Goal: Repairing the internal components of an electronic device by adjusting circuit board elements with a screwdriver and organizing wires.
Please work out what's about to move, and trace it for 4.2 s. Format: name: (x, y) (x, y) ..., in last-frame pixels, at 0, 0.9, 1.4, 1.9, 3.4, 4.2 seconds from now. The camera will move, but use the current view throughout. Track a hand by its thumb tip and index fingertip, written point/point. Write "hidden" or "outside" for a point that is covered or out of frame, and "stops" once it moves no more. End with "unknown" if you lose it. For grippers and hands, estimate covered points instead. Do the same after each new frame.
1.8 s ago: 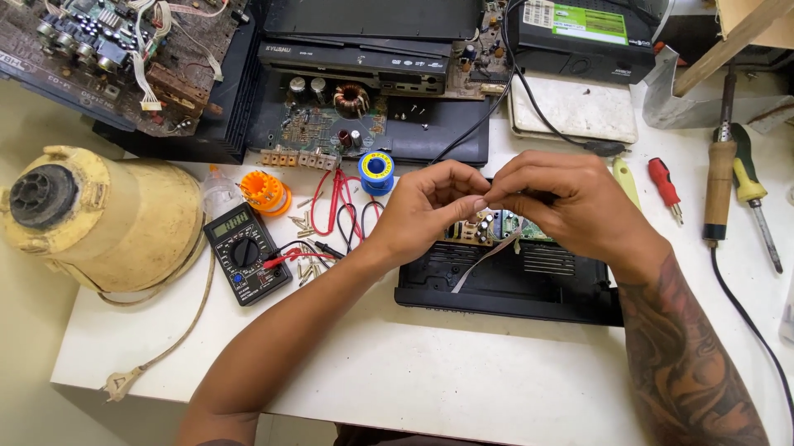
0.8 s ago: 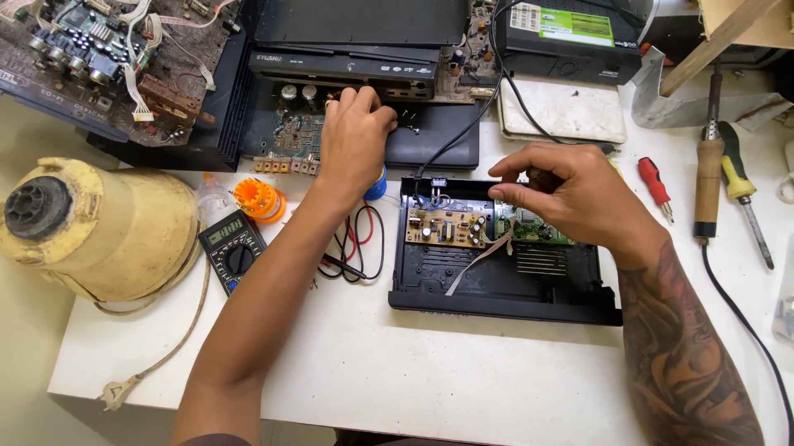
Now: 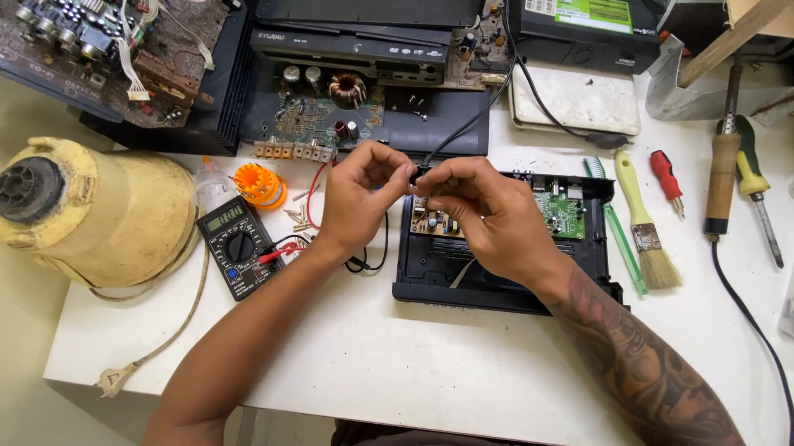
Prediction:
clear-handled tester screwdriver: (418, 181) (410, 191) hidden hidden (414, 211) hidden
left hand: (410, 170)/(406, 168) (406, 182)/(409, 173) (403, 182)/(405, 173) (393, 200)/(407, 196) (401, 234)/(381, 237) (410, 235)/(393, 237)
right hand: (435, 203)/(429, 179) (409, 202)/(401, 171) (397, 191)/(375, 172) (400, 190)/(385, 176) (397, 219)/(385, 199) (403, 210)/(381, 194)

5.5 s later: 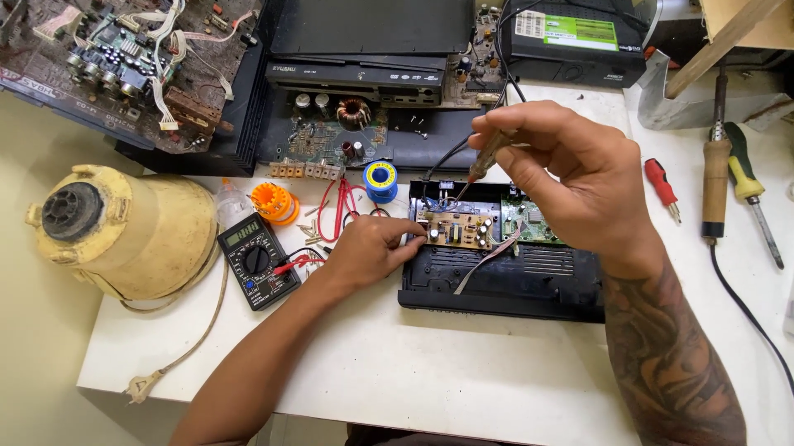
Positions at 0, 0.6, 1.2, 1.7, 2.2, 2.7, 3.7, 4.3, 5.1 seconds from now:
clear-handled tester screwdriver: (481, 161) (475, 169) (495, 159) (442, 175) (423, 191) (423, 189) (425, 191) hidden hidden
tan power supply circuit board: (458, 229) (454, 234) (443, 237) stops
left hand: (422, 243)/(425, 235) (416, 245)/(413, 238) (421, 143)/(414, 144) (406, 130)/(408, 121) (404, 200)/(418, 193) (402, 202)/(416, 195) (418, 201)/(426, 182) (426, 207)/(420, 195) (432, 202)/(432, 194)
right hand: (498, 157)/(487, 123) (487, 162)/(476, 130) (508, 151)/(500, 114) (445, 181)/(439, 154) (426, 187)/(414, 170) (428, 188)/(413, 172) (427, 173)/(410, 170) (413, 181)/(399, 172) (428, 175)/(405, 172)

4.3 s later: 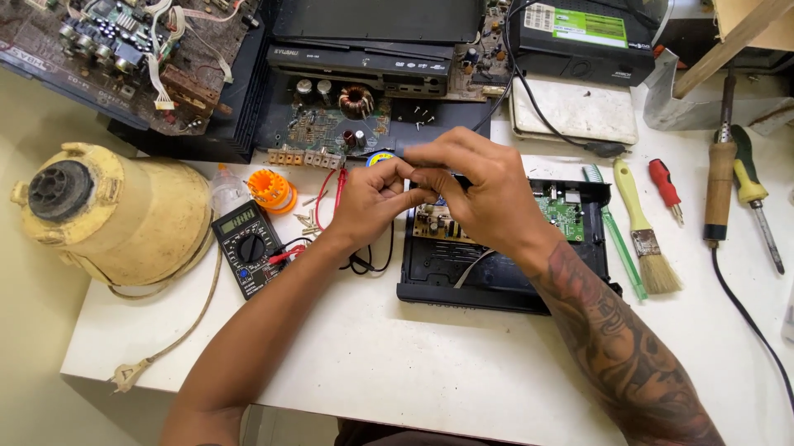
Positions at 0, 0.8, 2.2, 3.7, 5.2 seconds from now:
clear-handled tester screwdriver: hidden hidden hidden (417, 174) (582, 94)
left hand: (429, 197)/(423, 185) (435, 192)/(435, 184) (426, 193)/(418, 194) (411, 207)/(414, 207) (415, 127)/(414, 121)
right hand: (418, 168)/(404, 158) (434, 162)/(410, 158) (404, 181)/(392, 168) (417, 174)/(398, 158) (599, 78)/(631, 31)

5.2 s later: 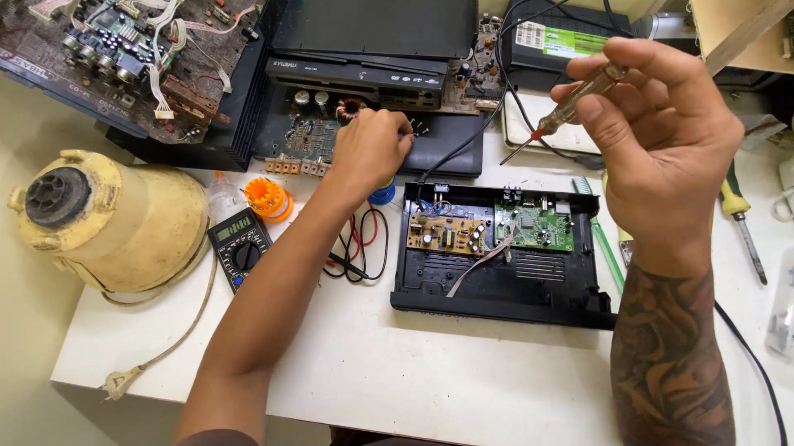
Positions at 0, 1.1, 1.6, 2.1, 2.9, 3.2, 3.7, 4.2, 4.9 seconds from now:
clear-handled tester screwdriver: (564, 111) hidden hidden hidden (488, 233) stops
tan power supply circuit board: (447, 234) (447, 234) (447, 234) (447, 234) (430, 229) stops
left hand: (409, 138)/(408, 132) (438, 169)/(449, 112) (442, 175)/(454, 150) (407, 205)/(414, 194) (398, 213)/(409, 210) (400, 214)/(409, 213) (403, 215)/(415, 213) (402, 224)/(414, 219) (395, 220)/(412, 211)
right hand: (580, 97)/(609, 55) (449, 169)/(442, 159) (451, 167)/(453, 157) (471, 212)/(467, 196) (467, 256)/(464, 222) (468, 252)/(464, 222) (470, 251)/(466, 224) stops

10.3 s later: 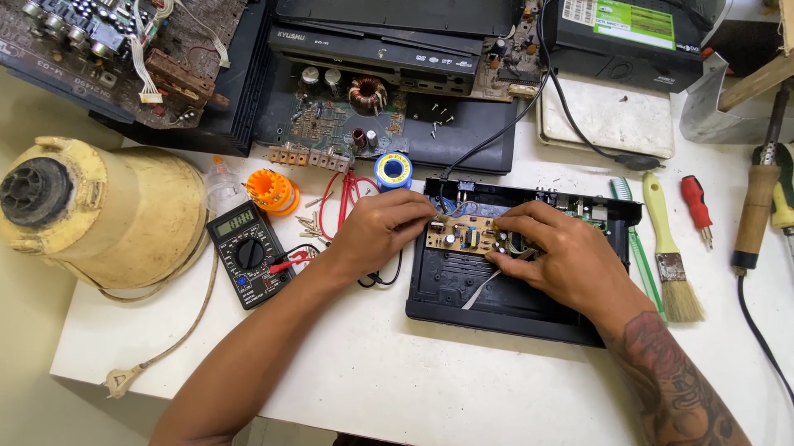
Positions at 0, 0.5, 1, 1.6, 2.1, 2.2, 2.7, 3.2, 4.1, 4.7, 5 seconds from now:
clear-handled tester screwdriver: (517, 242) (517, 241) (516, 242) (516, 241) (538, 236) (547, 228) (443, 202) stops
left hand: (424, 216)/(437, 212) (424, 219)/(439, 216) (424, 221)/(438, 214) (434, 252)/(434, 207) (434, 252)/(432, 207) (437, 255)/(433, 209) (438, 254)/(432, 211) (432, 249)/(432, 206) stops
right hand: (496, 254)/(493, 226) (496, 254)/(494, 225) (495, 254)/(495, 226) (497, 255)/(494, 228) (507, 255)/(507, 212) (534, 241)/(510, 189) (460, 205)/(462, 174) (457, 204)/(456, 176) (446, 206)/(444, 177) stops

